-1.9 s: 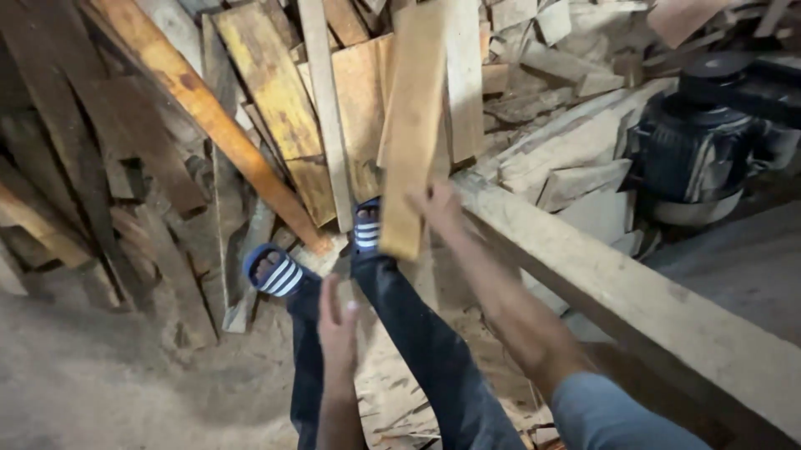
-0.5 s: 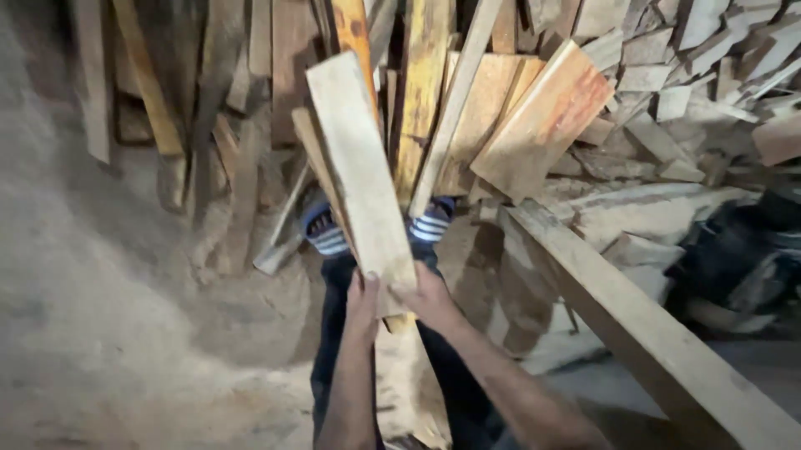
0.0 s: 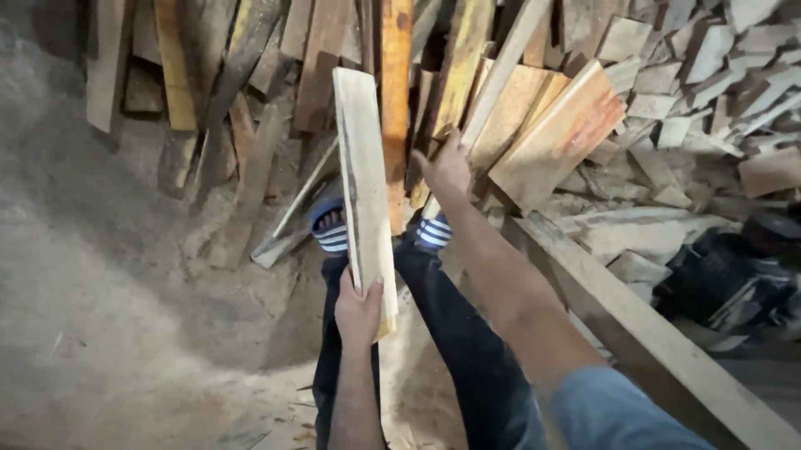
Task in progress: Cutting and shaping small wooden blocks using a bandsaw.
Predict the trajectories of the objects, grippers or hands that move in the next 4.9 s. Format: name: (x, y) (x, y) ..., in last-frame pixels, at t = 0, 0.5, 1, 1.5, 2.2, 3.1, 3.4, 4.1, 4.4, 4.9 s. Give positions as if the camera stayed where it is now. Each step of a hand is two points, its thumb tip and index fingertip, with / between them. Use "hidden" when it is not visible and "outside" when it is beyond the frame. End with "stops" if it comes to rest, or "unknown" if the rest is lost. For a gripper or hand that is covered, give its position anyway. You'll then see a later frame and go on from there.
tan wooden plank: (379, 328) (385, 351) outside hidden hidden hidden hidden hidden hidden hidden
pale wooden plank: (365, 194) (376, 201) (474, 333) hidden hidden hidden hidden hidden hidden hidden
yellow stained plank: (456, 81) (490, 223) outside outside outside outside outside outside outside outside
left hand: (380, 278)/(359, 262) (379, 304)/(354, 279) outside/(444, 426) outside outside outside outside outside outside outside
right hand: (412, 151)/(456, 122) (487, 234)/(488, 214) (517, 444)/(502, 398) outside outside outside outside outside outside outside

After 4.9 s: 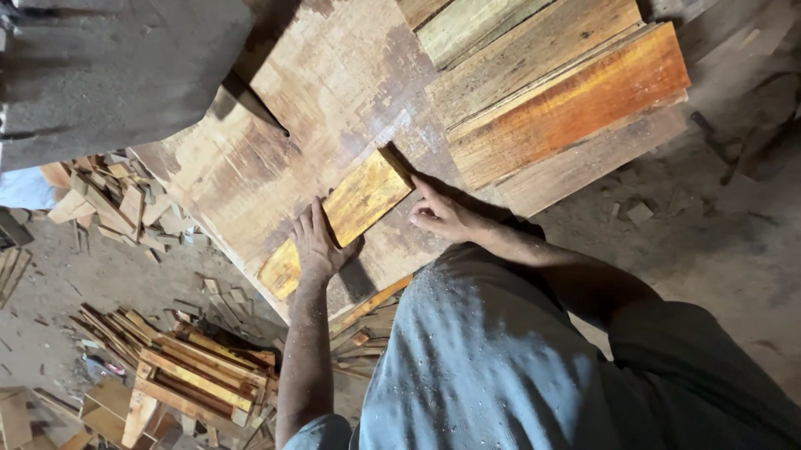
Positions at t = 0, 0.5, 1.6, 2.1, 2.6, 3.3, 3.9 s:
yellow stained plank: (340, 221) (335, 224) (334, 243) (338, 247) (343, 237) (345, 238) (344, 194)
orange wooden board: (569, 106) (559, 110) (351, 212) (353, 214) (365, 201) (422, 173) (414, 121)
left hand: (361, 240)/(313, 198) (356, 244)/(309, 200) (327, 274)/(288, 242) (330, 274)/(291, 243) (333, 271)/(294, 236) (360, 266)/(311, 232) (359, 224)/(308, 192)
right hand: (415, 221)/(416, 174) (512, 174)/(491, 123) (366, 235)/(333, 201) (366, 232)/(335, 202) (353, 229)/(320, 206) (397, 235)/(352, 197) (393, 190)/(345, 155)

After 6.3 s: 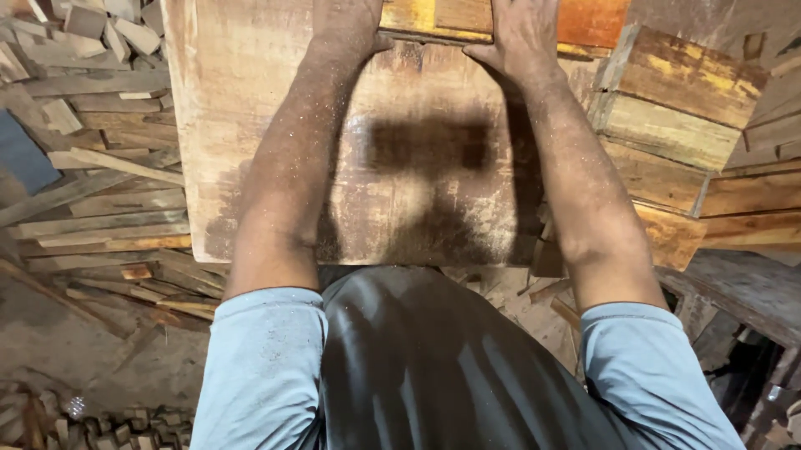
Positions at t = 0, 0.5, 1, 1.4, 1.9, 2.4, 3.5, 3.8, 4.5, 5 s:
orange wooden board: hidden hidden outside outside (442, 40) (382, 121) (353, 132) (360, 140) (371, 150) (356, 158)
yellow wood offcuts: hidden hidden outside (351, 24) (239, 167) (226, 64) hidden hidden hidden hidden

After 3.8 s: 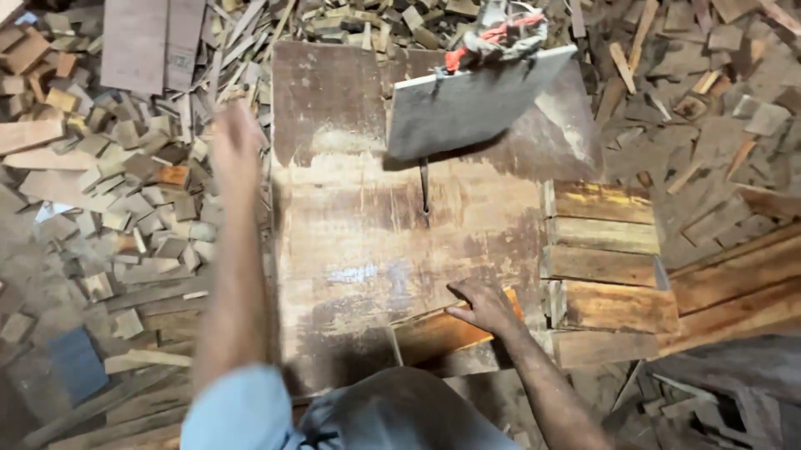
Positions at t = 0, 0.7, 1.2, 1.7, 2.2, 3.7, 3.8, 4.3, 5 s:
orange wooden board: (453, 328) (449, 341) (426, 345) (591, 346) (579, 351) (483, 317) (455, 327) (450, 339) (434, 338)
left hand: (245, 122)/(237, 107) (398, 363)/(381, 347) (381, 357)/(373, 346) (559, 348)/(538, 322) (529, 323)/(521, 319) (487, 311)/(470, 308) (470, 322)/(453, 317) (498, 343)/(468, 321) (477, 338)/(450, 320)
right hand: (449, 310)/(452, 285) (497, 313)/(506, 306) (508, 332)/(524, 309) (693, 356)/(682, 340) (680, 350)/(635, 345) (619, 349)/(593, 336) (582, 360)/(568, 348) (550, 369)/(549, 350) (531, 370)/(533, 344)

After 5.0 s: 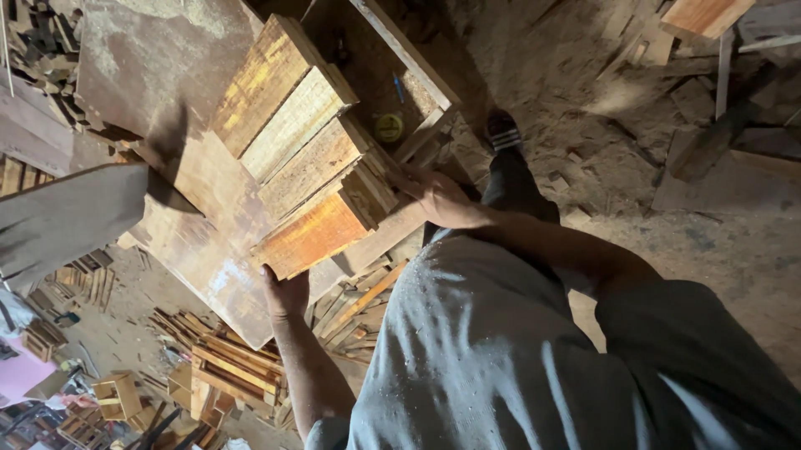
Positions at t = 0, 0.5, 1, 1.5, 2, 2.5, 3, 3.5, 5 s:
stack of pale boards: (294, 125) (294, 125) (294, 125) (294, 125) (294, 125) (294, 125) (294, 125) (318, 105) (367, 153)
left hand: (259, 268)/(276, 239) (263, 267)/(278, 238) (266, 269)/(279, 241) (264, 269)/(281, 243) (266, 265)/(280, 237) (264, 260)/(278, 232) (265, 262)/(278, 236) (254, 180)/(278, 161) (285, 206)/(312, 180)
right hand: (419, 187)/(386, 173) (425, 195)/(387, 175) (420, 189)/(386, 180) (412, 201)/(386, 192) (411, 195)/(398, 199) (408, 207)/(382, 203) (400, 217)/(366, 208) (395, 75)/(401, 45) (432, 54)/(430, 39)

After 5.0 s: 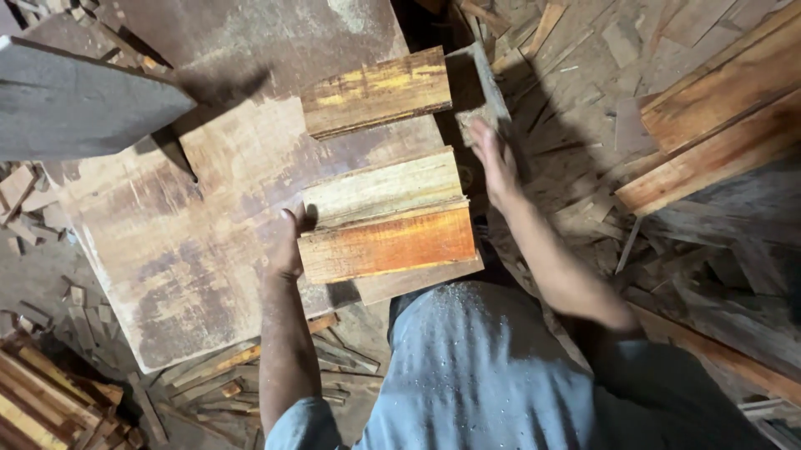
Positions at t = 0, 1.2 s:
stack of brown yellow-streaked boards: (376, 93) (359, 191)
left hand: (278, 210)/(303, 195) (270, 241)/(294, 216)
right hand: (492, 130)/(476, 119) (466, 204)/(457, 177)

